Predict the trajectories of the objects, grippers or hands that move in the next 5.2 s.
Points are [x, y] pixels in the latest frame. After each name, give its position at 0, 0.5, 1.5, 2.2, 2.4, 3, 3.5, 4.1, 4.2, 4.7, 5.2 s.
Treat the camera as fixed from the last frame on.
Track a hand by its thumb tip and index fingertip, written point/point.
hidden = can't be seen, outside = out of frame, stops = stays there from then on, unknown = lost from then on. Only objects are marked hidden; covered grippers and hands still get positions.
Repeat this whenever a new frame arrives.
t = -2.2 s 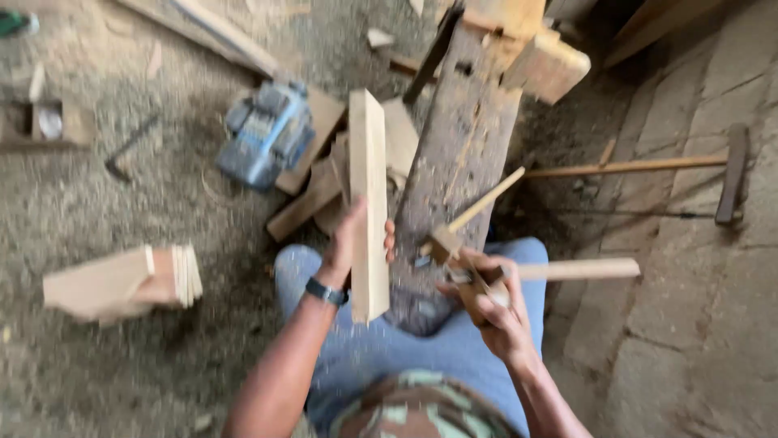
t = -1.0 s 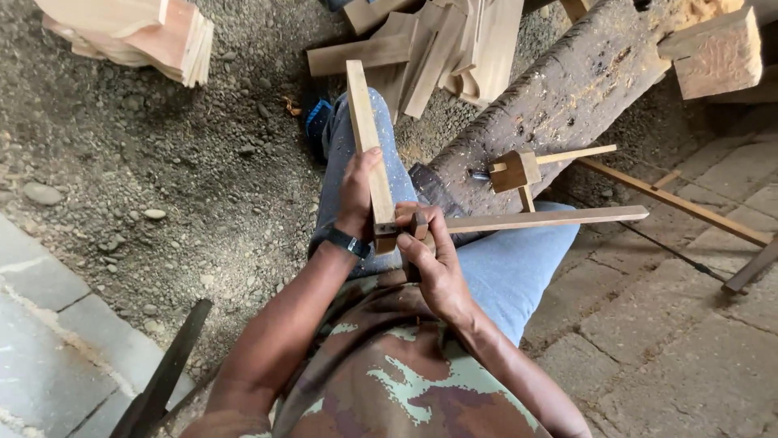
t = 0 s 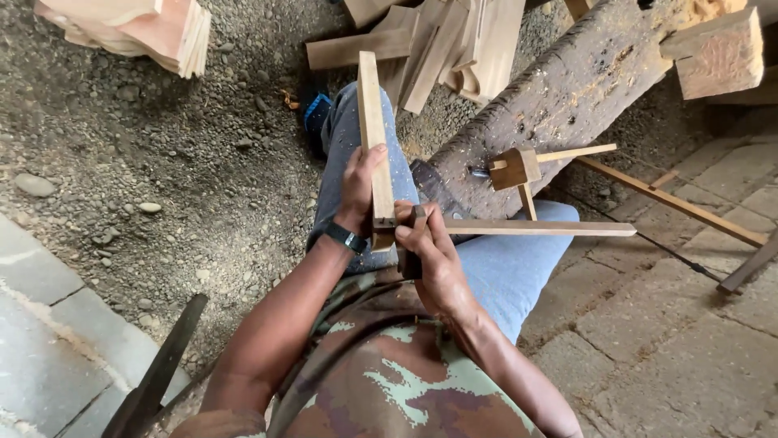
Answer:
slotted light wooden bar: [376, 150] [374, 144] [368, 137] [423, 173] [416, 180] [419, 194] [422, 62] [400, 14] [400, 11] [401, 9] [397, 164]
long-stemmed dark wooden marking gauge: [452, 227] [453, 218] [506, 235] [588, 140] [560, 168] [613, 95] [609, 39] [522, 44] [521, 43] [511, 41] [498, 106]
left hand: [388, 145]/[384, 152] [383, 143]/[381, 148] [376, 172]/[363, 126] [414, 72]/[434, 51] [405, 88]/[430, 69] [391, 116]/[423, 99] [362, 8]/outside outside outside outside [373, 110]/[387, 101]
right hand: [396, 229]/[404, 223] [390, 218]/[400, 211] [466, 252]/[468, 232] [485, 193]/[494, 139] [466, 214]/[474, 168] [482, 112]/[502, 83] [525, 33]/outside [453, 33]/[452, 18] [454, 33]/[450, 15] [426, 41]/[439, 18] [435, 85]/[442, 81]

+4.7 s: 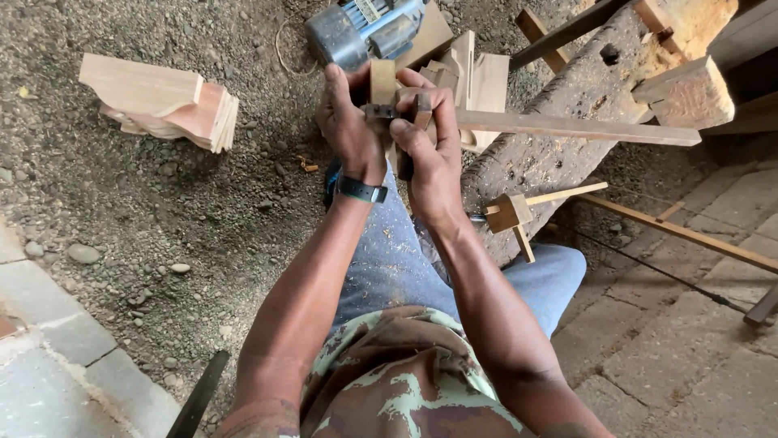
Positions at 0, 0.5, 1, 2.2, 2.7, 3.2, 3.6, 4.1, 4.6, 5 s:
slotted light wooden bar: [384, 100] [390, 218] [385, 239] [384, 232] [395, 239] [424, 240] [445, 264] [443, 251] [438, 245] [427, 241]
long-stemmed dark wooden marking gauge: [464, 120] [466, 167] [462, 287] [469, 295] [552, 223] [556, 220] [579, 270] [558, 278] [595, 195] [593, 234]
left hand: [333, 73]/[376, 75] [367, 176]/[379, 167] [380, 244]/[388, 245] [383, 240]/[378, 232] [380, 204]/[377, 155] [400, 176]/[429, 147] [437, 207]/[451, 184] [428, 207]/[447, 195] [423, 194]/[441, 182] [411, 173]/[430, 159]
right hand: [399, 126]/[408, 108] [411, 155]/[419, 151] [424, 314]/[420, 298] [418, 312]/[422, 304] [526, 241]/[529, 221] [465, 266]/[474, 225] [487, 304]/[501, 274] [465, 296]/[477, 277] [503, 213]/[518, 179] [559, 231]/[575, 212]

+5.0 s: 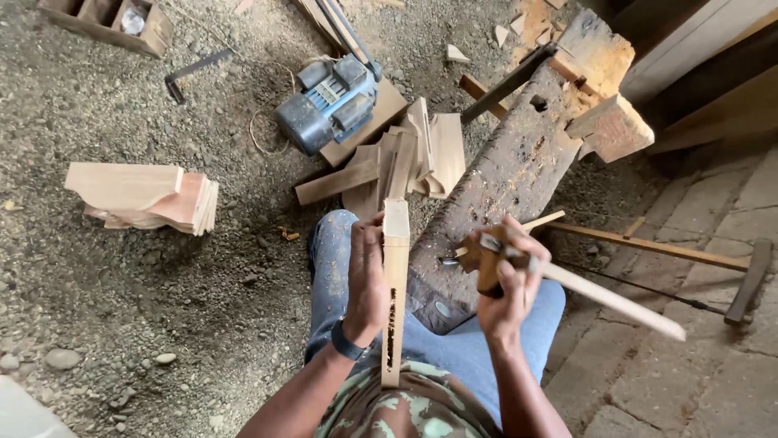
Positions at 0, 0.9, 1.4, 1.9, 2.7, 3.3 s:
slotted light wooden bar: [394, 292] [376, 206] [384, 188] [450, 182] [417, 229] [469, 209]
long-stemmed dark wooden marking gauge: [535, 264] [575, 335] [578, 329] [568, 172] [557, 137] [557, 137]
light wooden marking gauge with two stems: [470, 253] [470, 253] [470, 253] [470, 253] [480, 244] [523, 184]
left hand: [369, 233]/[386, 218] [390, 222]/[376, 231] [394, 208]/[375, 209] [447, 217]/[421, 196] [414, 265]/[398, 248] [461, 247]/[444, 224]
right hand: [508, 266]/[519, 247] [545, 321]/[561, 317] [538, 315]/[552, 306] [545, 209]/[554, 202] [472, 250]/[486, 231] [523, 174]/[539, 171]

